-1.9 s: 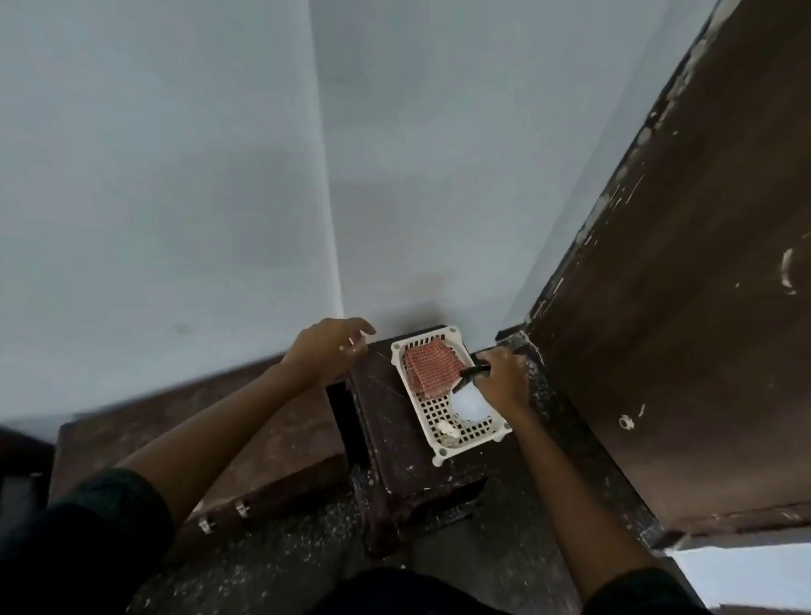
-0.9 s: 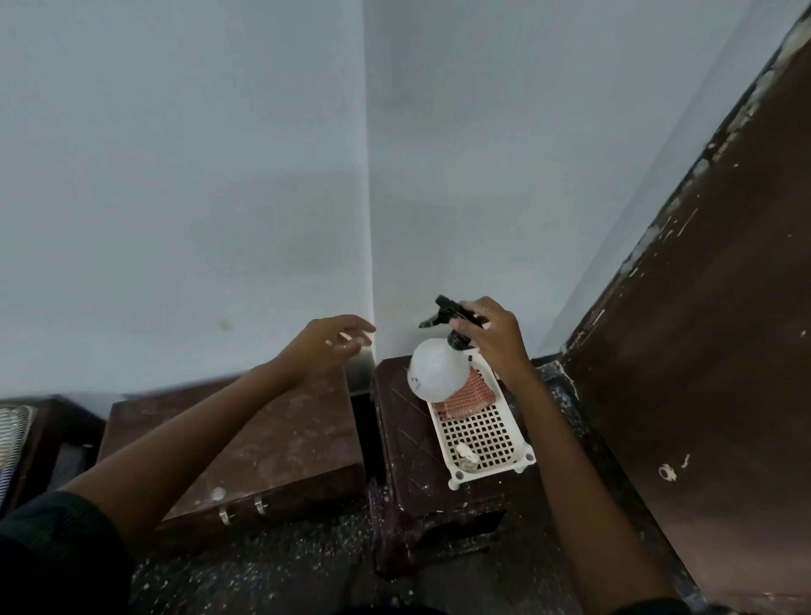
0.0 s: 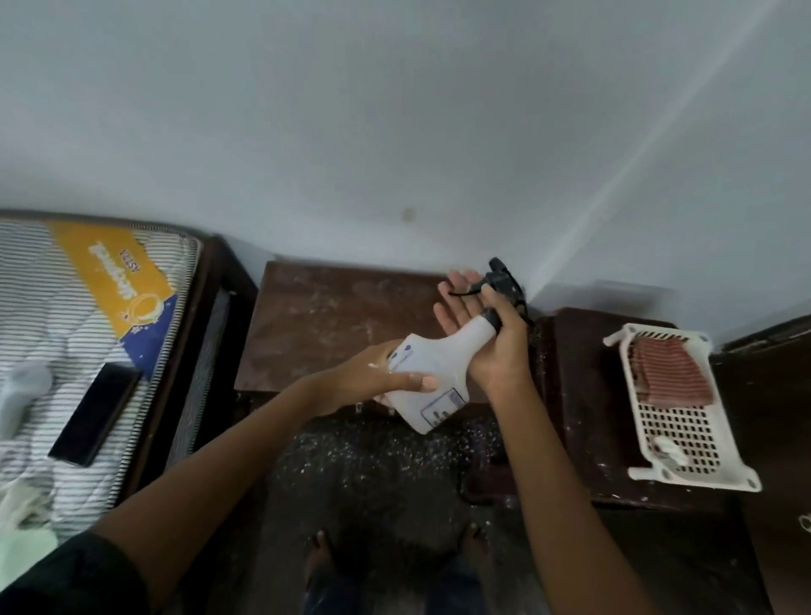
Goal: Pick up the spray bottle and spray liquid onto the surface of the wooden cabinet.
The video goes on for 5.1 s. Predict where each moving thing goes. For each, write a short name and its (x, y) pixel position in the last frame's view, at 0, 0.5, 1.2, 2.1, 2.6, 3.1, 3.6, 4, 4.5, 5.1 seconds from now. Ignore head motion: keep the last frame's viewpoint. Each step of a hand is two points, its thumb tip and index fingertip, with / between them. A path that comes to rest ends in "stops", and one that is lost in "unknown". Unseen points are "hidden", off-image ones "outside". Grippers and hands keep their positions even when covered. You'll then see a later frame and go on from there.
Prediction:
white spray bottle with black trigger: (444, 361) (343, 406) (310, 417) (400, 427) (449, 427) (467, 446) (459, 477) (452, 474) (408, 457) (340, 444)
left hand: (435, 382)/(437, 359) (334, 385)/(351, 396) (265, 379)/(263, 368) (301, 400)/(296, 376) (299, 411)/(295, 380) (299, 395)/(296, 387) (301, 393)/(298, 384) (302, 396)/(297, 385) (302, 398)/(295, 378) (271, 416)/(262, 381)
right hand: (477, 289)/(461, 278) (360, 340)/(353, 345) (295, 355)/(292, 364) (389, 372)/(386, 377) (462, 365)/(456, 376) (499, 390)/(486, 402) (474, 413)/(463, 429) (442, 412)/(437, 430) (382, 400)/(383, 414) (295, 398)/(311, 414)

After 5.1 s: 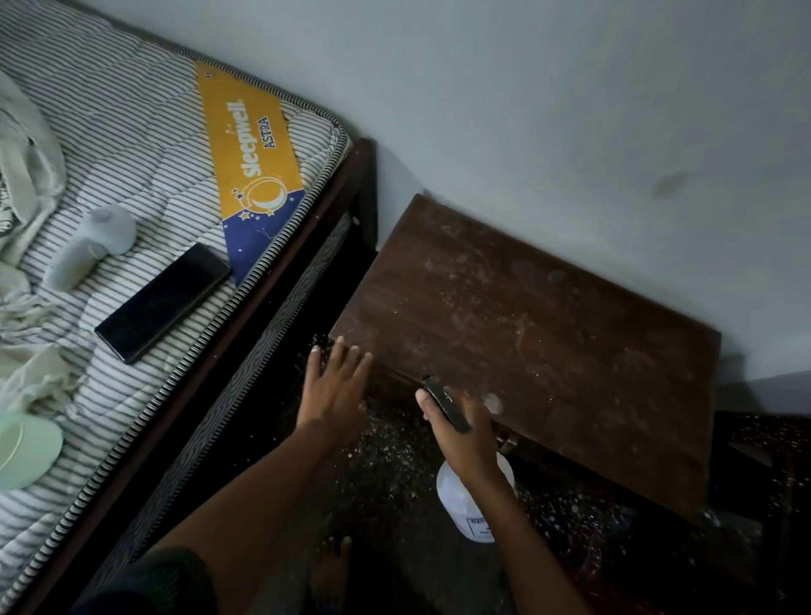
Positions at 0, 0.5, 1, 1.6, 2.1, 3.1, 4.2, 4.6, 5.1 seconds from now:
white spray bottle with black trigger: (461, 488) (460, 522) outside outside outside outside (534, 598) outside outside
left hand: (364, 394)/(368, 342) (347, 412)/(362, 363) (470, 481)/(493, 426) (549, 529)/(578, 475) (564, 518)/(596, 470) (601, 482)/(623, 426) (492, 466)/(503, 451) (483, 465)/(502, 442) (477, 463)/(500, 440)
right hand: (419, 390)/(424, 418) (453, 418)/(447, 440) (665, 532)/(646, 554) outside (706, 603)/outside (640, 568)/(628, 562) (541, 527)/(533, 531) (551, 538)/(541, 544) (623, 570)/(606, 577)

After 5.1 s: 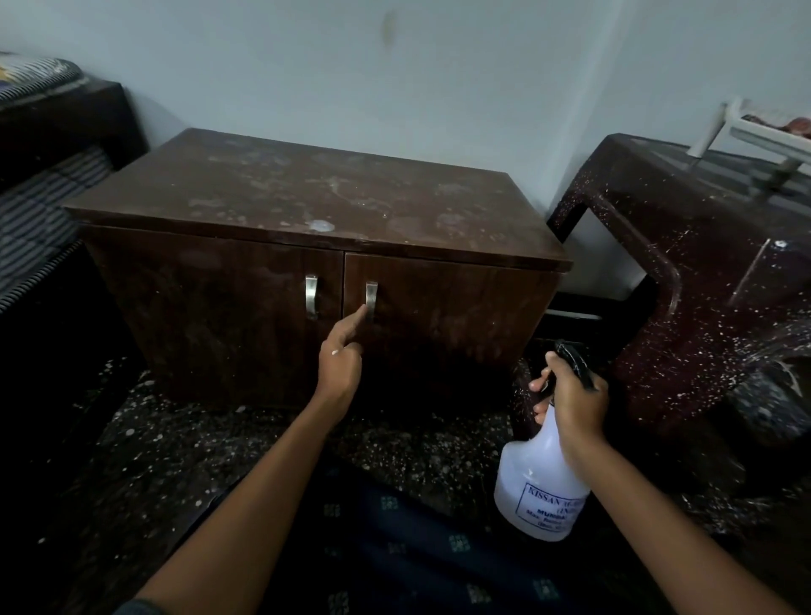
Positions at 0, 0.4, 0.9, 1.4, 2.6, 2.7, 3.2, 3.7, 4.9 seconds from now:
white spray bottle with black trigger: (545, 465) (550, 508) (527, 503) (490, 469) (541, 486) (534, 494) (415, 426) (358, 400) (308, 396)
left hand: (353, 351)/(365, 307) (353, 380)/(345, 350) (344, 381)/(340, 372) (332, 379)/(340, 373) (368, 367)/(373, 369) (365, 367)/(369, 367) (303, 351)/(313, 346) (317, 359)/(304, 310) (284, 335)/(296, 345)
right hand: (548, 353)/(539, 376) (523, 408)/(524, 421) (474, 423)/(472, 433) (440, 389)/(440, 403) (523, 397)/(519, 399) (503, 403)/(500, 411) (372, 343)/(364, 351) (312, 311)/(309, 322) (240, 333)/(246, 342)

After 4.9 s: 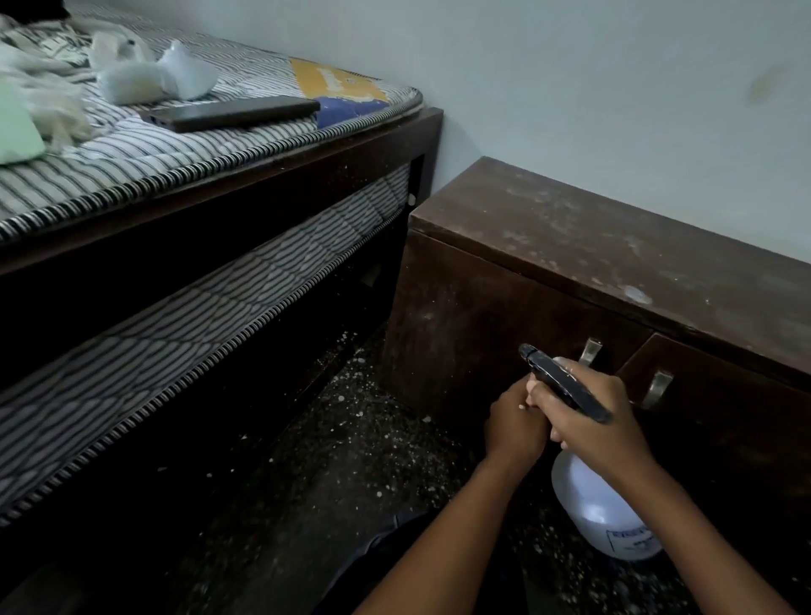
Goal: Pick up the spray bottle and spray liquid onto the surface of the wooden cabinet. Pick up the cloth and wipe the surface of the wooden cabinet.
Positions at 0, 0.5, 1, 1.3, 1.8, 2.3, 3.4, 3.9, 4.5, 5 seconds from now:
white spray bottle with black trigger: (596, 488) (587, 491) (561, 499) (585, 510) (672, 591) (667, 541) (716, 552) outside hidden hidden
left hand: (541, 389)/(556, 407) (456, 400)/(456, 391) (423, 424)/(421, 418) (413, 418)/(413, 406) (446, 426)/(444, 414) (499, 402)/(502, 390) (632, 375)/(659, 362) unknown
right hand: (530, 383)/(534, 394) (508, 397)/(527, 415) (494, 427)/(505, 439) (503, 433)/(516, 446) (575, 480)/(595, 501) (629, 416)/(626, 432) (723, 429)/(712, 427) unknown

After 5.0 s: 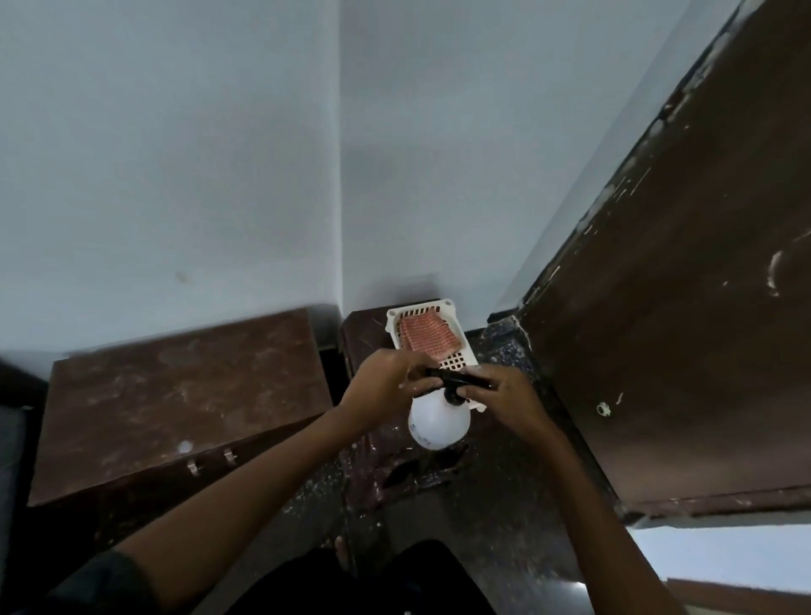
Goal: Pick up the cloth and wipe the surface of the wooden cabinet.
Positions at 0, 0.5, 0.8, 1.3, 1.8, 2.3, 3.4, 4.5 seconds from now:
white spray bottle with black trigger: (441, 412) (464, 376) stops
red checked cloth: (428, 335) (428, 335) (428, 335) (425, 337) (417, 308) (313, 315) (70, 367) (285, 405)
left hand: (443, 377)/(441, 368) (466, 341)/(465, 338) (461, 341)/(458, 338) (418, 341)/(418, 337) (385, 323)/(395, 308) (290, 291)/(287, 277) outside (258, 401)/(261, 378)
right hand: (460, 394)/(456, 372) (481, 353)/(474, 343) (474, 355)/(466, 345) (445, 310)/(440, 316) (422, 297)/(410, 289) (330, 287)/(305, 258) (58, 321)/(67, 291) (296, 397)/(283, 388)

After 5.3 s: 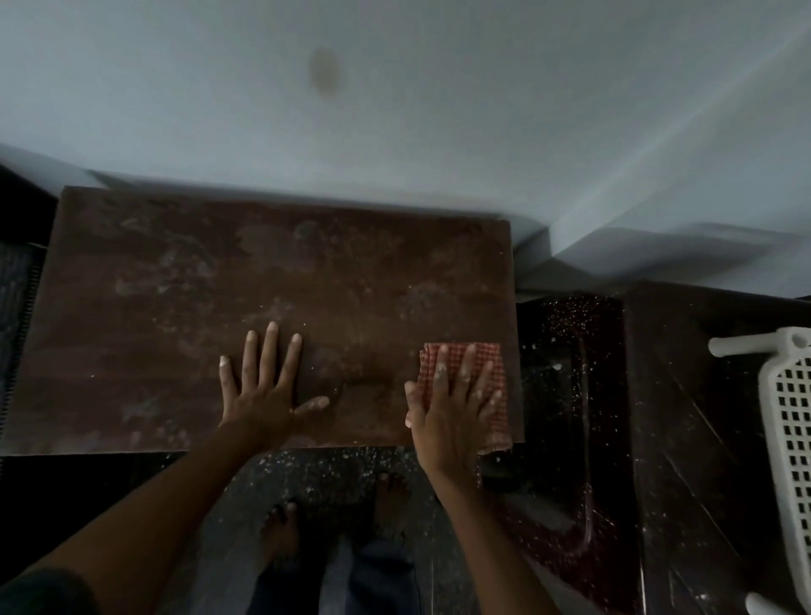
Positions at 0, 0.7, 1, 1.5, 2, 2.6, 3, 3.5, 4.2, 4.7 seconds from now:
red checked cloth: (464, 394) (448, 364) (457, 418) (433, 345) (494, 364) (464, 352) (447, 252) (493, 285) (494, 347) (433, 291)
right hand: (414, 378)/(445, 354) (399, 357)/(427, 320) (420, 426)/(434, 386) (391, 349)/(409, 309) (458, 355)/(482, 324) (427, 369)/(438, 325) (408, 259)/(419, 223) (461, 275)/(487, 249) (464, 340)/(493, 310) (396, 295)/(412, 260)

